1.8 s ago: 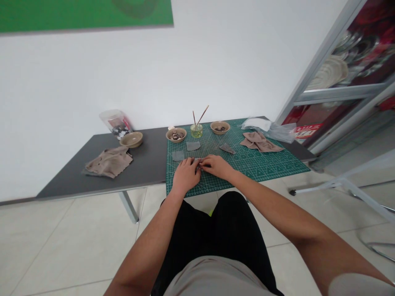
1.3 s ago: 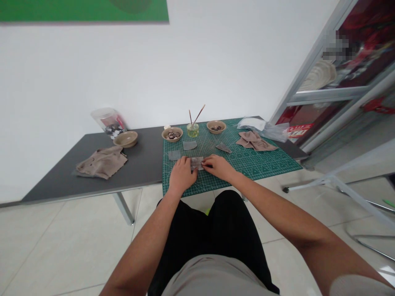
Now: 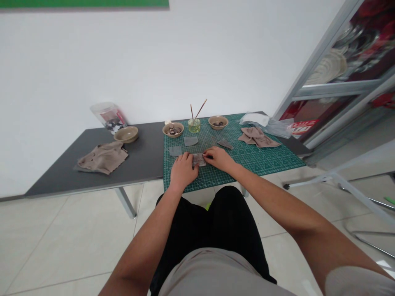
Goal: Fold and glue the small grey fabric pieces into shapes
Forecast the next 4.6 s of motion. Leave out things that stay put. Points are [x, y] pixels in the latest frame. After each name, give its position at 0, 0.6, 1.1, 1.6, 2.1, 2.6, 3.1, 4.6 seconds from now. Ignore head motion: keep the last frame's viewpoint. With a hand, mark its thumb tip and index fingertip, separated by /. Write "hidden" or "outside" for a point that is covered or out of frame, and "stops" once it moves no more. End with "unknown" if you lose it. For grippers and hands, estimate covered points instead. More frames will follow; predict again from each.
right hand: [204, 159]/[202, 159] [205, 160]/[203, 161] [202, 158]/[201, 158] [200, 162]/[197, 162] [201, 163]/[200, 164] [203, 164]/[201, 165] [206, 160]/[204, 162] [197, 163]/[198, 150]

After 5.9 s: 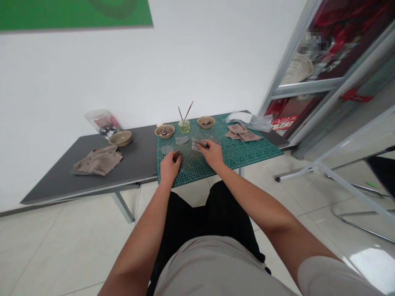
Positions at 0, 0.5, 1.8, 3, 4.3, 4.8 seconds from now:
small grey-brown fabric piece: [197, 146] [199, 148] [195, 151] [182, 159] stops
left hand: [180, 156]/[179, 152] [181, 157]/[181, 155] [182, 158]/[183, 157] [178, 160]/[179, 161] [179, 162]/[177, 166] [179, 163]/[177, 166]
right hand: [198, 148]/[198, 146] [199, 149]/[200, 147] [194, 153]/[191, 148] [180, 156]/[184, 155] [179, 159]/[186, 159] [179, 160]/[187, 159]

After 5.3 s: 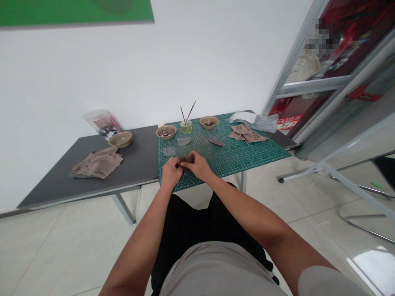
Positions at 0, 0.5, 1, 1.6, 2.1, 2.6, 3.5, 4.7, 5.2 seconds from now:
right hand: [182, 162]/[190, 161] [183, 162]/[191, 161] [182, 162]/[192, 161] [181, 165]/[189, 164] [182, 164]/[191, 162] [181, 164]/[187, 162] [183, 161]/[189, 162] [183, 162]/[181, 161] [184, 161]/[182, 160]

